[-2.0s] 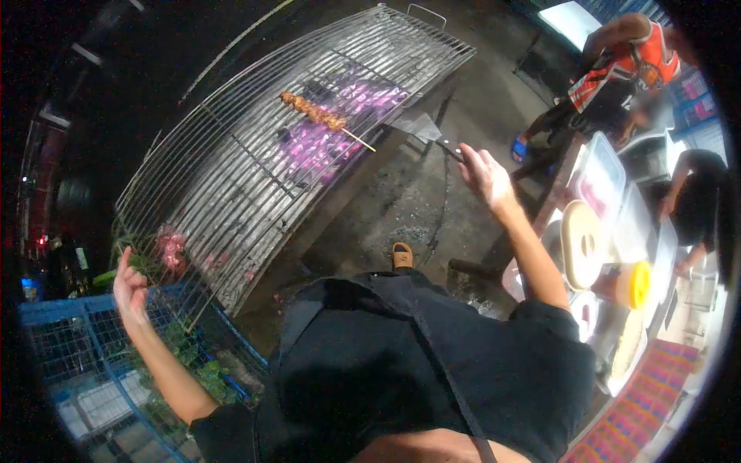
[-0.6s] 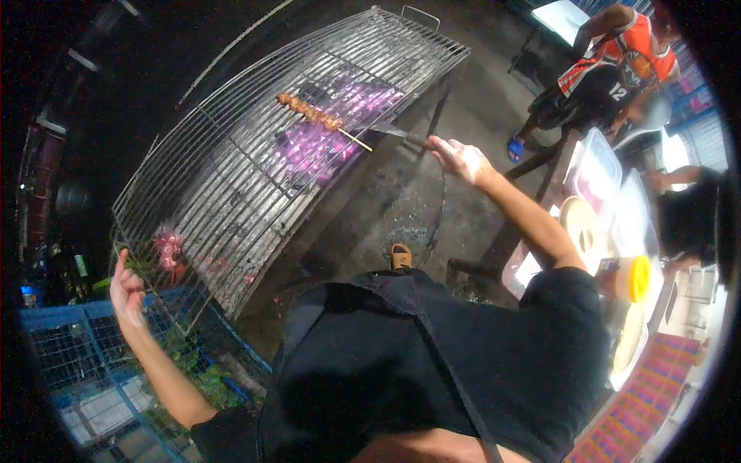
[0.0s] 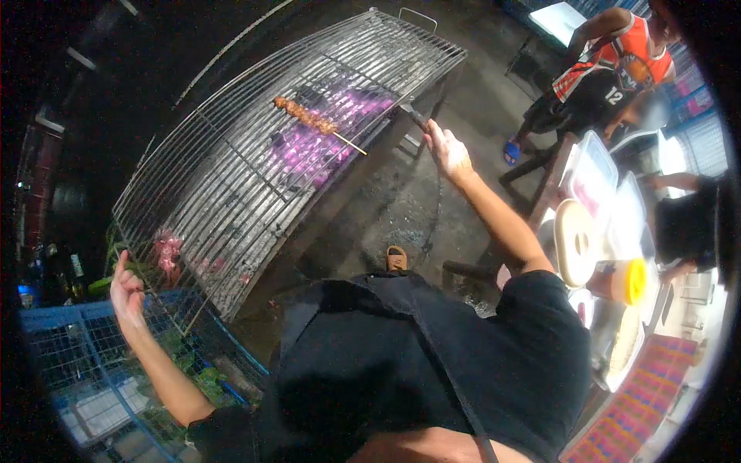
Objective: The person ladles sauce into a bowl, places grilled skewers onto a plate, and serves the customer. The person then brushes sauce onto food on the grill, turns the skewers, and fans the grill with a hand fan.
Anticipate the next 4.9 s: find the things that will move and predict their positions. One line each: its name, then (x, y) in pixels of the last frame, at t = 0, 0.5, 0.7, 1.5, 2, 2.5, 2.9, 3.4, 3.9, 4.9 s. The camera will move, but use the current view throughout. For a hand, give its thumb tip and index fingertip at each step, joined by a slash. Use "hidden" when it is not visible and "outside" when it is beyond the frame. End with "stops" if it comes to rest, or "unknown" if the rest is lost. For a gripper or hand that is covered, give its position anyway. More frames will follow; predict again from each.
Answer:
metal spatula with wooden handle: (409, 111) (395, 101) (390, 105) (395, 100) (391, 102) (390, 108) (399, 116) (448, 158) (325, 227) (328, 217)
metal grill grate: (271, 147) (273, 146) (273, 149) (274, 146) (270, 149) (275, 146) (274, 151) (279, 167) (272, 177) (261, 178)
left hand: (125, 267)/(123, 252) (123, 268)/(122, 253) (121, 270)/(120, 255) (127, 267)/(126, 252) (126, 274)/(124, 259) (129, 268)/(127, 252) (133, 271)/(132, 257) (156, 267)/(160, 263) (159, 272)/(161, 265) (138, 269)/(141, 262)
right hand: (428, 139)/(431, 122) (398, 115)/(407, 104) (390, 116)/(399, 108) (397, 113)/(395, 109) (395, 115)/(402, 108) (394, 122)/(400, 116) (414, 141)/(417, 128) (474, 202)/(478, 187) (360, 264)/(355, 242) (352, 250)/(347, 231)

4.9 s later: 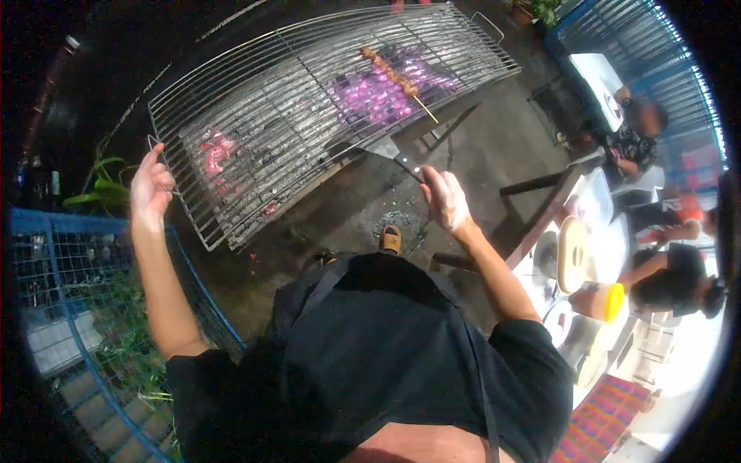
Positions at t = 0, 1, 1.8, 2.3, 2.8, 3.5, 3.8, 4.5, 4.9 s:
metal spatula with wooden handle: (394, 155) (257, 186) (267, 177) stops
metal grill grate: (322, 102) (322, 105) (343, 81) stops
chunky meat skewer: (395, 76) (395, 76) (383, 85) (386, 85) (383, 85) (440, 93) stops
beige oval lid: (572, 255) (572, 255) (572, 255) (572, 255) (572, 255) (572, 255) (579, 236) (617, 283) (622, 289)
steel sauce pot: (549, 255) (549, 255) (549, 255) (549, 255) (549, 255) (549, 255) (549, 255) (549, 255) (591, 249)
left hand: (153, 152)/(159, 146) (175, 168)/(180, 163) (172, 185)/(168, 183) (157, 219)/(144, 217) (146, 207)/(129, 202) (491, 242)/(496, 233) (537, 245)/(534, 244) (572, 215)/(557, 221) (599, 227)/(594, 228)
right hand: (423, 188)/(428, 167) (292, 221)/(281, 198) (418, 119)/(420, 118) (420, 122)/(422, 118) (411, 124)/(417, 116) (536, 259)/(537, 256) (585, 250)/(587, 246) (628, 284)/(631, 282) (617, 270)/(620, 264)

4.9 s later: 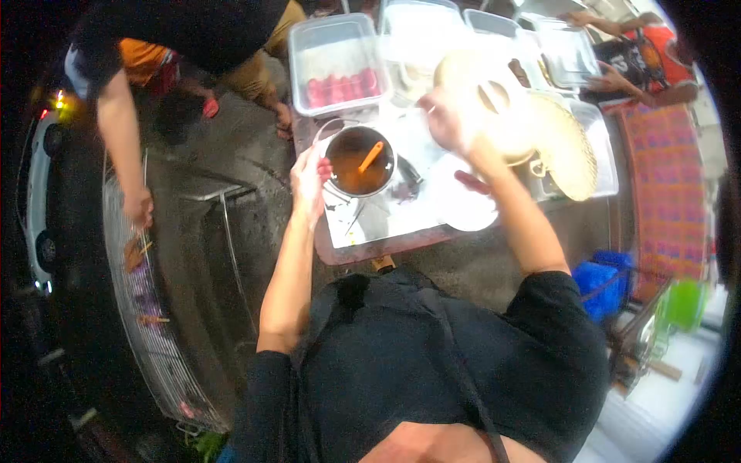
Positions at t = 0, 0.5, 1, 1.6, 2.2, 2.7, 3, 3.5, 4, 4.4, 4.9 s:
brown block skewer: (134, 257) (134, 257) (134, 257) (134, 257) (134, 257) (134, 257) (134, 257) (134, 257) (134, 257) (99, 247) (101, 261)
brown block skewer: (132, 245) (132, 245) (132, 245) (132, 245) (132, 245) (132, 245) (127, 237) (121, 228) (117, 221) (122, 216) (122, 216)
beige oval lid: (489, 102) (515, 92) stops
steel sauce pot: (359, 161) (338, 192) (145, 345) (125, 399) (137, 409) (139, 404) (76, 336) (71, 322) (83, 334) (83, 333) (79, 326)
orange basting brush: (370, 157) (278, 212) (168, 294) (127, 301) (135, 300) (156, 316) (60, 302) (63, 315) (73, 323) (73, 323) (69, 314)
left hand: (315, 147)/(323, 145) (327, 165)/(336, 164) (94, 313)/(111, 302) (97, 402)/(99, 393) (114, 425)/(115, 415) (115, 415)/(117, 408) (58, 338)/(63, 334) (53, 327)/(57, 321) (61, 337)/(67, 333) (61, 336)/(67, 332) (59, 330)/(63, 325)
right hand: (429, 114)/(422, 101) (348, 173)/(337, 167) (155, 268)/(159, 260) (124, 276)/(129, 268) (127, 282)/(132, 273) (153, 294)/(155, 287) (58, 285)/(62, 283) (67, 273)/(67, 267) (108, 232)/(111, 230) (111, 243)/(111, 241) (113, 261)/(113, 258)

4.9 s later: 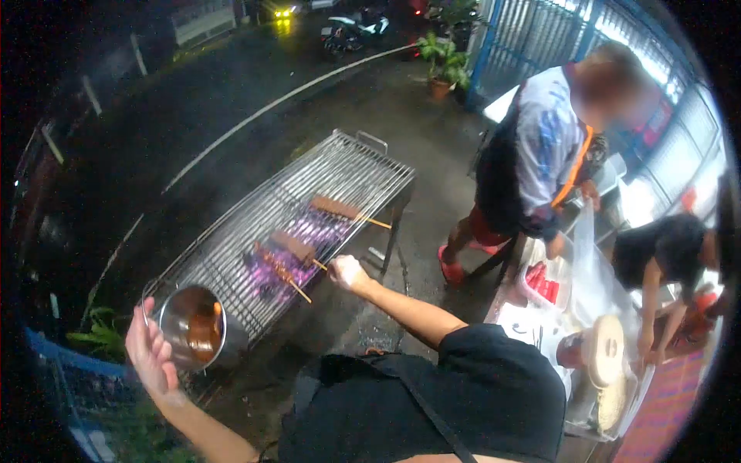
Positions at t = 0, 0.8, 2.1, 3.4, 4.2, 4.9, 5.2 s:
chunky meat skewer: (278, 269) (278, 269) (278, 269) (252, 292) stops
brown block skewer: (296, 248) (303, 251) (291, 260) (260, 282) stops
brown block skewer: (338, 208) (343, 204) (306, 238) (306, 238) (291, 245) (282, 253) (282, 253)
steel sauce pot: (197, 329) (202, 340) hidden (141, 354) (142, 352) (143, 350) (148, 347)
orange basting brush: (217, 316) (222, 328) hidden (155, 351) (156, 348) (156, 345) (161, 341)
left hand: (134, 311)/(148, 301) (138, 329)/(151, 317) unknown
right hand: (331, 273)/(332, 270) (382, 217)/(386, 215) (305, 304)/(314, 297) (279, 325)/(277, 323) (301, 296)/(304, 295) (302, 295)/(305, 292) (323, 276)/(324, 276)

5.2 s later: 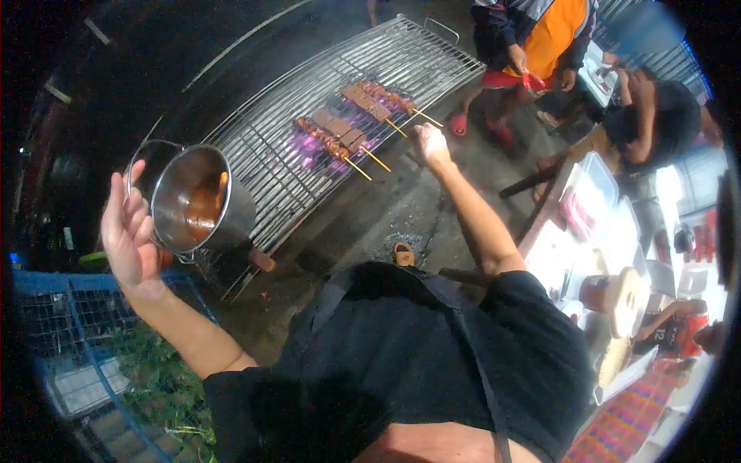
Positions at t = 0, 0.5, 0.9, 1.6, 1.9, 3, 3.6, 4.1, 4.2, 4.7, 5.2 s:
brown block skewer: (369, 104) (373, 102) (360, 120) stops
chunky meat skewer: (391, 100) (391, 100) (395, 95) (383, 114) stops
steel sauce pot: (200, 197) (219, 181) (214, 186) (204, 194) (198, 204) (219, 165) (228, 160) (205, 196) (199, 205) (205, 192) (243, 155)
orange basting brush: (223, 186) (242, 171) (238, 173) (230, 178) (226, 192) (364, 104) (373, 94) (379, 142) (380, 133) (386, 108) (392, 82)
right hand: (416, 132)/(414, 134) (413, 138)/(413, 134) (440, 115)/(440, 107) (415, 126)/(423, 114) (224, 172)/(219, 156) (384, 92)/(388, 96) (401, 84)/(403, 86) (411, 133)/(415, 132) (411, 125)/(414, 123) (226, 156)/(224, 151) (420, 71)/(422, 76)

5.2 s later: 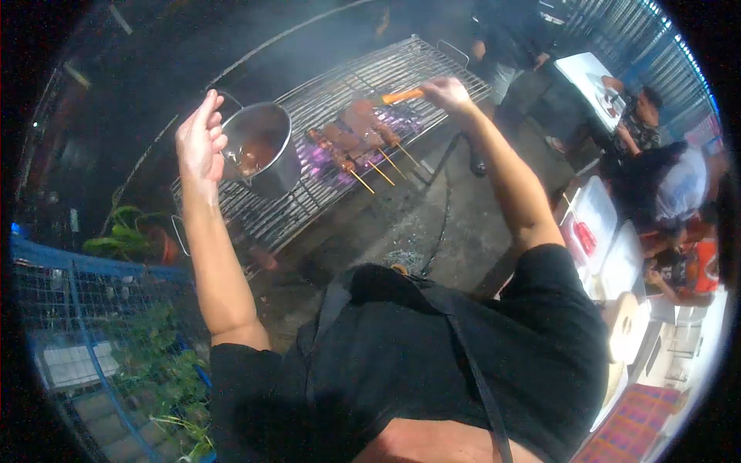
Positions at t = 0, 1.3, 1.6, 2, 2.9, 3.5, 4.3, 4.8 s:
steel sauce pot: (258, 146) (261, 179) (257, 174) (263, 162) (237, 180) (221, 203) (225, 201) (216, 204)
orange basting brush: (396, 97) (416, 118) (299, 95) (277, 146) (382, 118) (370, 135) (380, 117) (418, 146)
left hand: (213, 94)/(222, 99) (199, 132)/(211, 132) (207, 118)/(219, 121) (223, 97)/(233, 100) (190, 134)/(200, 135) (166, 160)/(178, 157) (166, 156)/(180, 153) (159, 153)/(175, 150)
right hand: (422, 88)/(423, 93) (441, 108)/(442, 112) (342, 64)/(339, 56) (278, 135)/(279, 136) (406, 103)/(412, 104) (392, 127)/(397, 128) (404, 108)/(407, 108) (447, 147)/(448, 148)

